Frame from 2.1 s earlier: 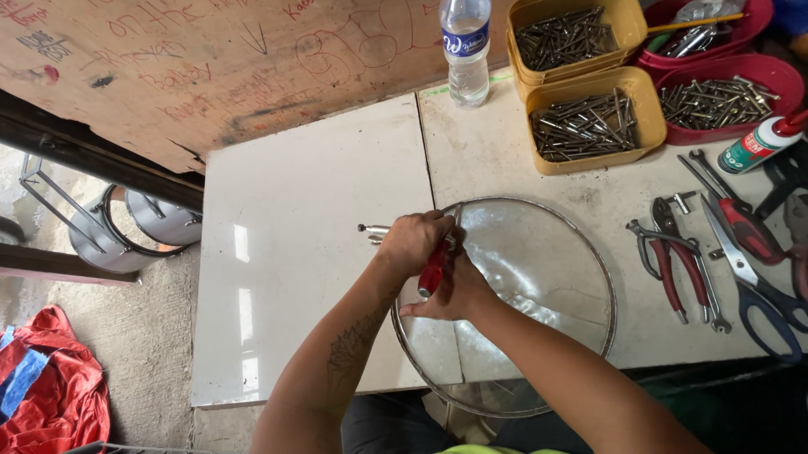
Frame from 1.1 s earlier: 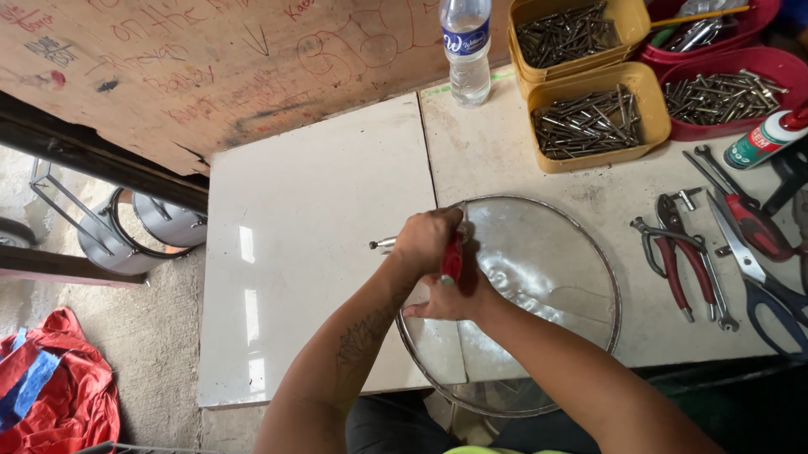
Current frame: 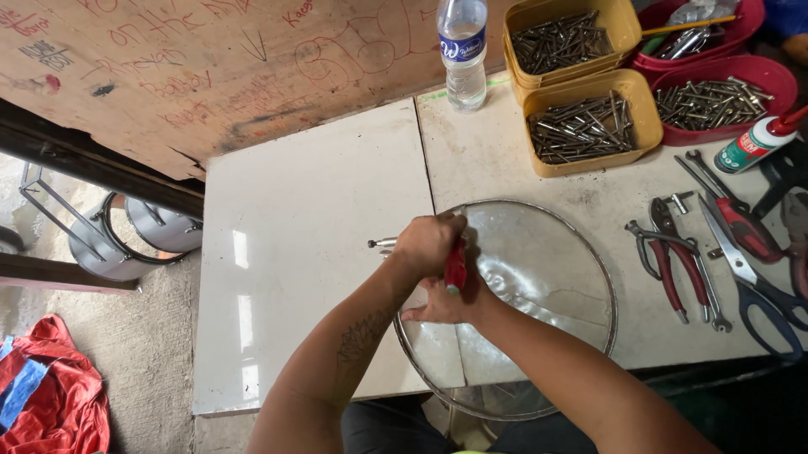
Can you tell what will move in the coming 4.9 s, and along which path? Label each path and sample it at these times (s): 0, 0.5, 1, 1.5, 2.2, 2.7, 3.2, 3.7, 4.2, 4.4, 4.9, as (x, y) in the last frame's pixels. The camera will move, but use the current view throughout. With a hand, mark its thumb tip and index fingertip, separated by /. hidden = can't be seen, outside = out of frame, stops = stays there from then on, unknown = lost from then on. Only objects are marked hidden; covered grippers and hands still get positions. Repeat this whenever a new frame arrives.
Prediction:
red screwdriver clamped in locking pliers: (456, 256) (458, 260) (457, 258) (456, 253) (459, 252) (466, 262) (464, 253) (469, 260) (462, 255) (401, 257) (350, 296)
left hand: (459, 247)/(454, 235) (460, 247)/(458, 237) (460, 245)/(457, 234) (461, 246)/(457, 235) (462, 246)/(458, 232) (462, 248)/(465, 234) (464, 246)/(461, 233) (464, 251)/(467, 236) (464, 244)/(463, 229) (408, 247)/(406, 236) (339, 302)/(338, 293)
right hand: (392, 320)/(409, 273) (391, 320)/(407, 271) (397, 319)/(411, 274) (390, 318)/(409, 268) (392, 318)/(419, 276) (406, 318)/(416, 272) (402, 321)/(424, 277) (392, 318)/(414, 269) (395, 316)/(417, 243) (396, 319)/(410, 268) (505, 288)/(510, 268)

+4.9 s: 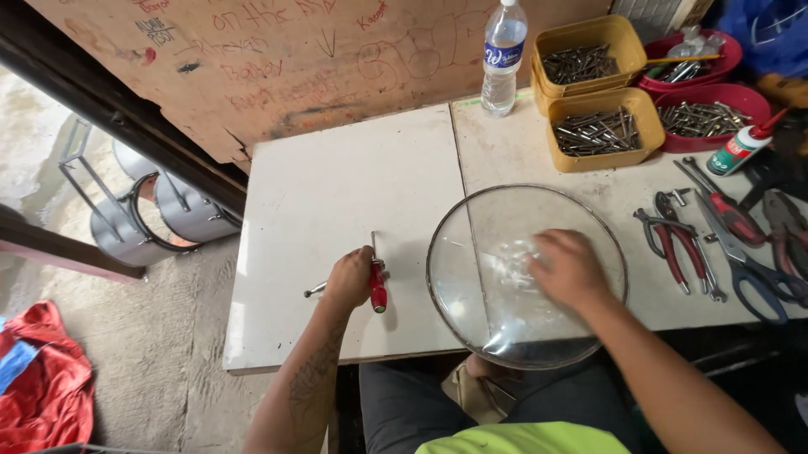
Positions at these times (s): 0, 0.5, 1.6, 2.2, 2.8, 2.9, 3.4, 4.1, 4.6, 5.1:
red screwdriver clamped in locking pliers: (376, 275) (377, 276) (377, 293) (377, 293) (377, 293) (377, 293) (377, 293) (377, 293) (367, 278) (460, 229)
left hand: (373, 269)/(373, 262) (361, 273)/(369, 257) (372, 241)/(361, 226) (377, 240)/(366, 234) (379, 240)/(368, 236) (379, 239)/(369, 236) (383, 242)/(375, 239) (353, 262)/(346, 239) (361, 272)/(363, 266) (468, 203)/(468, 204)
right hand: (530, 258)/(534, 240) (624, 253)/(634, 247) (617, 253)/(624, 248) (627, 252)/(627, 247) (628, 255)/(626, 250) (627, 254)/(626, 249) (617, 255)/(623, 249) (623, 253)/(627, 247) (472, 244)/(468, 222) (458, 240)/(465, 226)

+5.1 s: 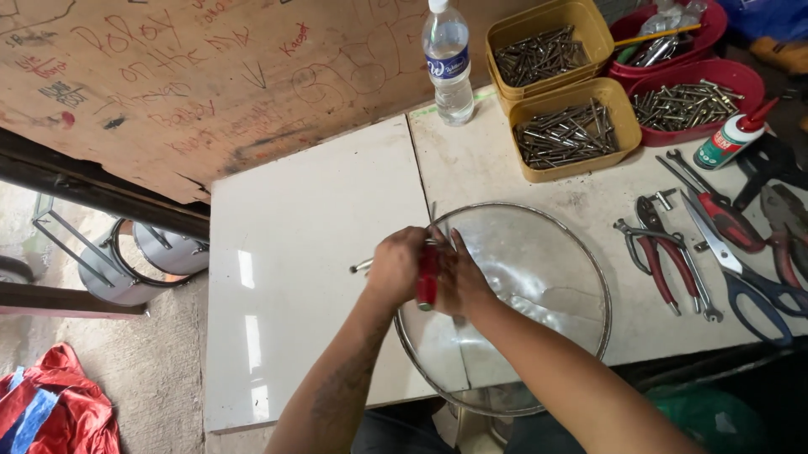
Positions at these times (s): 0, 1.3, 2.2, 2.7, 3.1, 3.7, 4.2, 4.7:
red screwdriver clamped in locking pliers: (428, 261) (454, 257) (453, 251) (455, 251) (459, 259) stops
left hand: (426, 244)/(428, 242) (452, 240)/(456, 232) (455, 238)/(453, 230) (458, 240)/(455, 232) (461, 242)/(460, 234) stops
right hand: (420, 286)/(427, 265) (497, 291)/(487, 285) (444, 281)/(442, 271) (409, 293)/(427, 269) (405, 289)/(422, 278) (413, 298)/(422, 278) (412, 296)/(423, 276) (405, 290)/(418, 276)

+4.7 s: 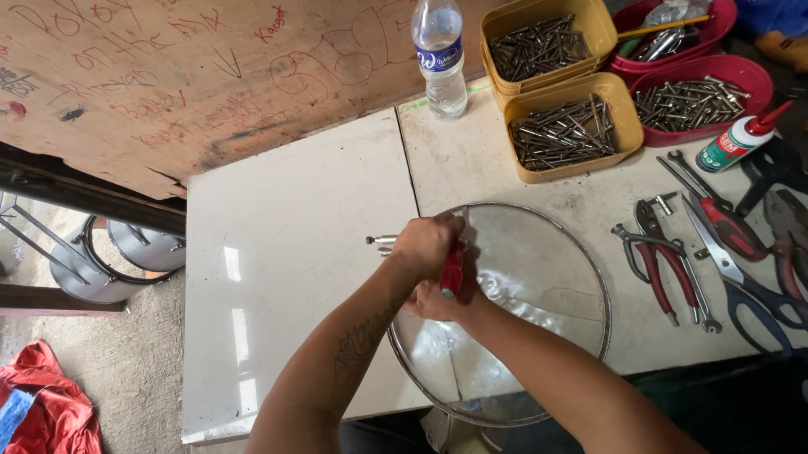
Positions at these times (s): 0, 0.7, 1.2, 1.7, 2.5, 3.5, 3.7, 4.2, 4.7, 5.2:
red screwdriver clamped in locking pliers: (453, 260) (449, 256) (441, 264) (442, 264) (445, 259) (453, 259) (453, 256) (458, 266) (463, 261) (402, 267)
left hand: (457, 253)/(452, 238) (454, 248)/(447, 237) (446, 252)/(440, 243) (450, 251)/(443, 242) (453, 248)/(446, 238) (454, 253)/(453, 237) (454, 242)/(451, 232) (455, 253)/(457, 241) (457, 253)/(459, 237) (408, 257)/(405, 238)
right hand: (394, 298)/(407, 283) (400, 306)/(406, 269) (400, 314)/(410, 287) (398, 312)/(408, 286) (395, 314)/(407, 280) (394, 311)/(414, 270) (398, 316)/(420, 277) (381, 314)/(409, 258) (393, 314)/(416, 276) (390, 318)/(400, 267)

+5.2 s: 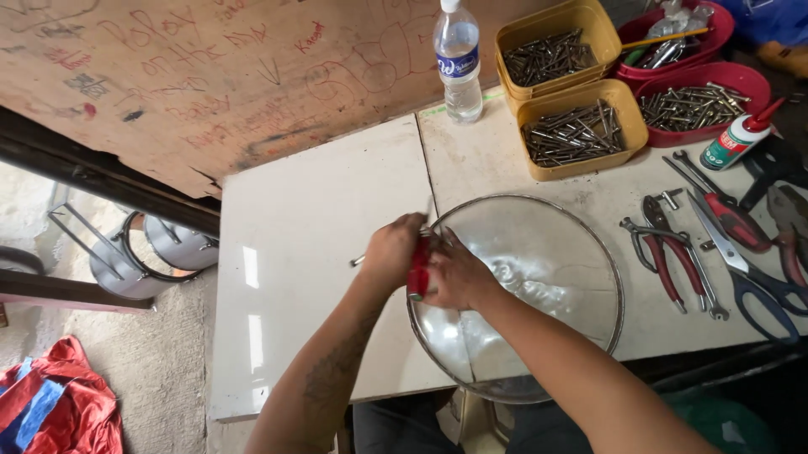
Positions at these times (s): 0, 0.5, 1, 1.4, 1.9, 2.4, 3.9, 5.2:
red screwdriver clamped in locking pliers: (420, 256) (359, 307) (355, 311) (342, 313) (341, 313) (342, 314) (451, 258) (449, 259)
left hand: (426, 247)/(424, 229) (357, 304)/(356, 291) (346, 317)/(343, 291) (336, 324)/(334, 303) (334, 325)/(334, 305) (335, 320)/(326, 298) (452, 245)/(450, 241) (451, 245)/(448, 241)
right hand: (408, 303)/(419, 256) (508, 288)/(511, 271) (526, 301)/(540, 273) (514, 311)/(527, 280) (514, 306)/(528, 273) (508, 299)/(518, 268) (408, 275)/(419, 248) (420, 284)/(426, 258)

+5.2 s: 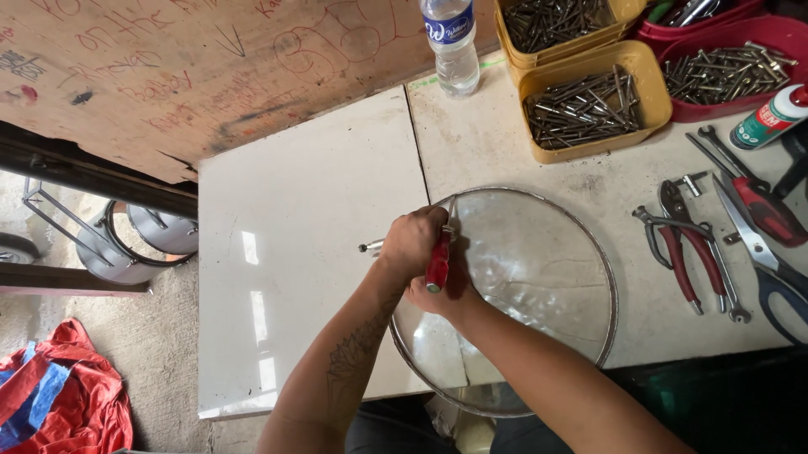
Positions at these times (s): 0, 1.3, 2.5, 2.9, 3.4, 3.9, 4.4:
red screwdriver clamped in locking pliers: (441, 251) (448, 252) (453, 254) (450, 247) (454, 250) (452, 244) (451, 233)
left hand: (443, 235)/(439, 231) (449, 241)/(446, 230) (451, 242)/(451, 229) (452, 236)/(452, 224) (455, 236)/(452, 225) (451, 235)/(450, 223) (456, 225)/(451, 219)
right hand: (409, 280)/(415, 250) (390, 274)/(396, 251) (396, 276)/(405, 264) (385, 284)/(404, 262) (395, 274)/(408, 271) (399, 282)/(418, 275) (403, 286)/(416, 269)

